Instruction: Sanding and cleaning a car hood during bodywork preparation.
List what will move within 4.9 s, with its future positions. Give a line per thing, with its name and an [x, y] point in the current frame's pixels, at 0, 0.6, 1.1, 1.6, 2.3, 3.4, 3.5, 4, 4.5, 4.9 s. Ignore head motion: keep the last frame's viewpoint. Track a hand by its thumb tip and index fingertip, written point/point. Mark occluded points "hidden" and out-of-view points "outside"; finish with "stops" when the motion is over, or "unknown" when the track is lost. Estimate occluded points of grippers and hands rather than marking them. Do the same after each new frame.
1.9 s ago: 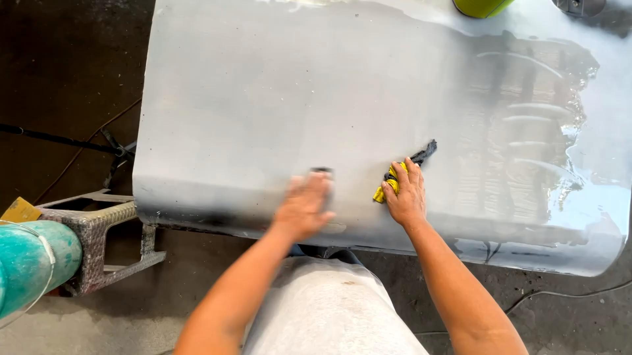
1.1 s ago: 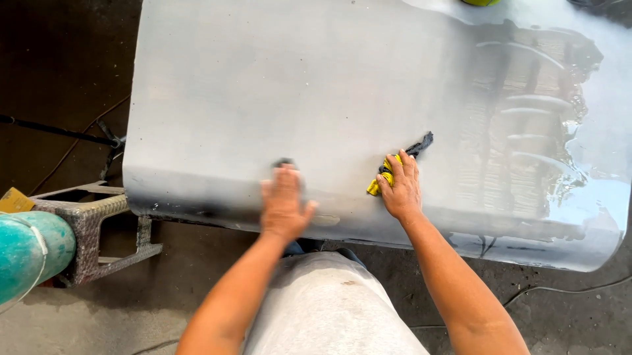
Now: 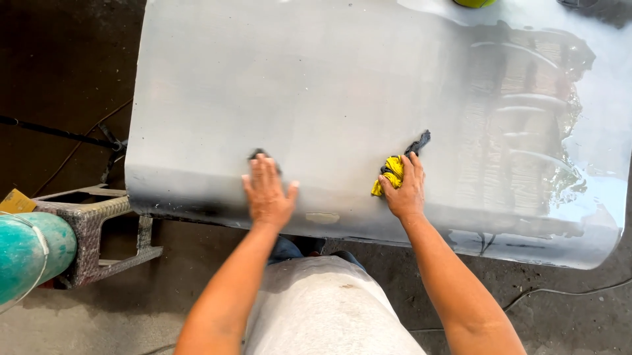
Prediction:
small black sandpaper pad: [263, 161] [320, 171] [367, 179] [344, 191] [279, 195] [293, 206] [279, 208] [285, 213] [275, 210] [298, 203]
yellow and dark grey rag: [397, 169] [302, 163] [270, 160] [252, 162] [256, 156] stops
left hand: [295, 182]/[267, 156] [294, 157]/[297, 145] [276, 167]/[261, 141] [254, 170]/[246, 147] [282, 166]/[260, 144] [277, 167]/[261, 146] stops
right hand: [381, 177]/[403, 156] [325, 154]/[327, 138] [367, 198]/[365, 181] [324, 209]/[339, 190] [260, 228]/[276, 198] [273, 234]/[290, 210] [273, 238]/[284, 212] [277, 242]/[284, 217] [270, 240]/[282, 214] [280, 230]/[301, 209]

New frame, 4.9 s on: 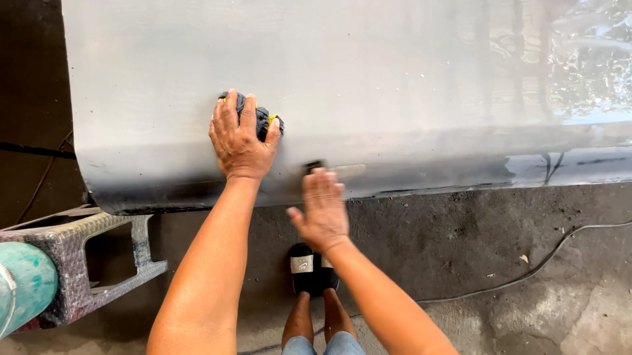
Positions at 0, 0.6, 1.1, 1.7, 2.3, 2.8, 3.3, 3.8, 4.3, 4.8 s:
small black sandpaper pad: [315, 170] [298, 178] [340, 163] [290, 163] [289, 154] [294, 144] [346, 135] [416, 139] [411, 146] [420, 149]
yellow and dark grey rag: [253, 115] [255, 116] [255, 117] [253, 117] [253, 118] [253, 117] [256, 119] [246, 117] [254, 115] [307, 114]
left hand: [276, 123]/[251, 98] [277, 124]/[253, 99] [276, 124]/[251, 98] [274, 124]/[249, 99] [275, 124]/[250, 98] [273, 123]/[250, 100] [269, 119]/[251, 101] [265, 118]/[248, 102] [271, 119]/[255, 101] [325, 121]/[311, 98]
right hand: [298, 209]/[320, 176] [284, 220]/[299, 185] [310, 201]/[334, 169] [292, 199]/[305, 161] [277, 200]/[289, 160] [285, 181]/[305, 143] [317, 170]/[344, 138] [382, 161]/[415, 140] [387, 176]/[409, 148] [389, 178]/[415, 151]

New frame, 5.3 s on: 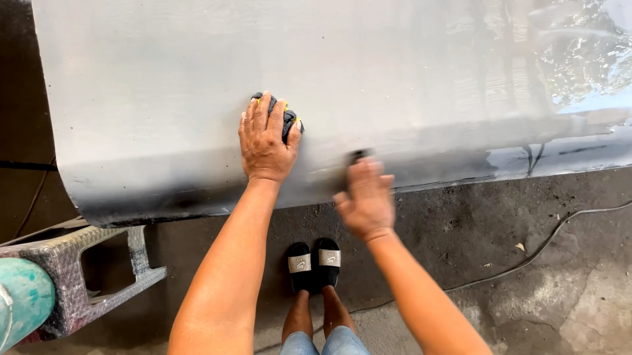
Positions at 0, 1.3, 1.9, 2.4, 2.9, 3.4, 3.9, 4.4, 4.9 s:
small black sandpaper pad: [360, 159] [333, 173] [339, 179] [377, 166] [416, 138] [426, 137] [429, 140] [433, 130] [408, 136]
yellow and dark grey rag: [278, 116] [277, 116] [312, 159] [317, 186] [295, 185] [277, 184] [275, 182] [315, 143] [318, 140]
left hand: [297, 124]/[281, 102] [294, 123]/[279, 101] [329, 172]/[322, 147] [327, 205]/[338, 181] [303, 203]/[304, 172] [293, 201]/[276, 169] [291, 200]/[278, 167] [326, 153]/[320, 111] [332, 149]/[325, 119]
right hand: [341, 194]/[360, 164] [310, 212]/[332, 178] [328, 216]/[339, 184] [365, 198]/[380, 167] [388, 166]/[410, 139] [400, 154]/[428, 133] [413, 159]/[429, 138] [406, 150]/[428, 130] [382, 163]/[405, 139]

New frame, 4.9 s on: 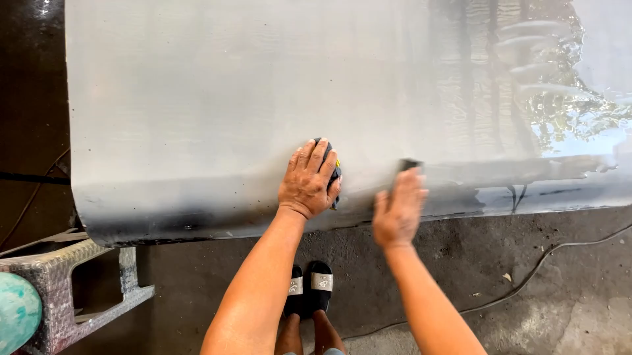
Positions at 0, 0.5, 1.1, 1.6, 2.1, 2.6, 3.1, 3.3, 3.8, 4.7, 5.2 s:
small black sandpaper pad: [409, 168] [343, 187] [461, 142] [442, 126] [399, 165] [372, 178] [347, 211] [454, 200] [459, 203] [453, 190] [444, 162]
yellow and dark grey rag: [325, 170] [325, 164] [326, 169] [323, 170] [326, 169] [326, 170] [326, 167] [345, 176] [352, 175] [350, 172] [356, 172]
left hand: [338, 178]/[332, 150] [337, 178]/[333, 148] [334, 179]/[331, 149] [332, 179]/[330, 148] [332, 176]/[328, 146] [333, 175]/[329, 145] [337, 175]/[330, 145] [357, 183]/[350, 155] [364, 181]/[358, 153] [362, 181]/[354, 152] [367, 182]/[360, 152]
right hand: [384, 192]/[406, 170] [337, 220]/[347, 187] [445, 151]/[461, 137] [419, 140]/[437, 120] [375, 193]/[393, 169] [353, 209]/[371, 183] [338, 243]/[359, 213] [408, 214]/[441, 198] [415, 212]/[456, 205] [412, 204]/[447, 189] [428, 179]/[444, 161]

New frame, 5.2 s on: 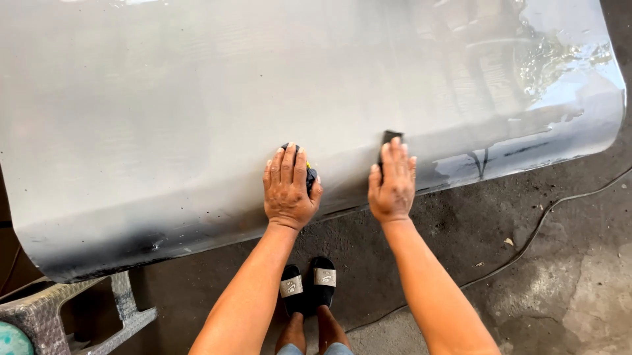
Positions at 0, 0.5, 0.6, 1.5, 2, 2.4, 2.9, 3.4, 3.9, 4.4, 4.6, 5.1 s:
small black sandpaper pad: [392, 143] [429, 141] [398, 152] [282, 186] [88, 250] [54, 309] outside outside outside outside outside outside
yellow and dark grey rag: [301, 171] [372, 166] [320, 197] [239, 213] [59, 270] outside outside outside outside hidden hidden hidden
left hand: [316, 178]/[301, 149] [376, 186]/[394, 159] [308, 207]/[324, 184] [235, 224]/[238, 197] [67, 274]/[34, 254] outside/[20, 348] outside outside outside outside outside outside
right hand: [379, 164]/[392, 142] [417, 161]/[425, 142] [389, 172]/[395, 153] [281, 208]/[285, 188] [94, 265]/[88, 254] [44, 307]/[47, 297] outside outside outside outside outside outside

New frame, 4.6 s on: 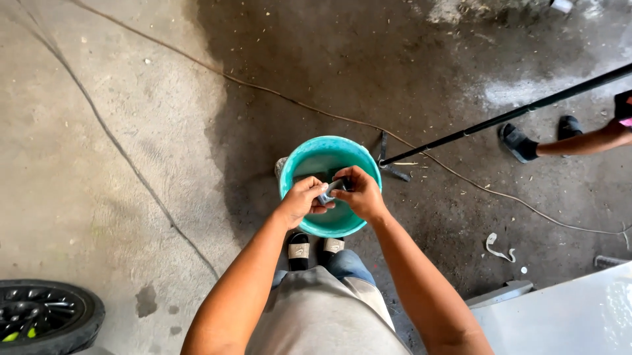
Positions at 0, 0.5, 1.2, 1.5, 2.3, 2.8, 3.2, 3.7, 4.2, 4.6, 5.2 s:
small black sandpaper pad: [332, 190] [331, 187] [331, 177] [316, 190] [319, 197] [320, 203] [312, 193] hidden hidden hidden hidden
yellow and dark grey rag: hidden hidden hidden [339, 190] [337, 198] [347, 203] [343, 209] [336, 199] [326, 196] [311, 199] [342, 196]
left hand: [324, 184]/[323, 192] [321, 182]/[322, 186] [322, 174]/[325, 177] [308, 193]/[308, 195] [318, 204]/[317, 206] [319, 212]/[317, 213] [312, 199]/[311, 202] [333, 204]/[329, 204] [323, 200]/[320, 201] [305, 196]/[303, 195] [330, 190]/[329, 191]
right hand: [334, 192]/[338, 178] [336, 187]/[336, 174] [341, 171]/[339, 160] [338, 195]/[339, 183] [341, 206]/[354, 210] [347, 214]/[346, 210] [358, 213]/[366, 217] [344, 190]/[337, 194] [339, 181]/[335, 193] [324, 173]/[322, 182] [347, 185]/[349, 187]

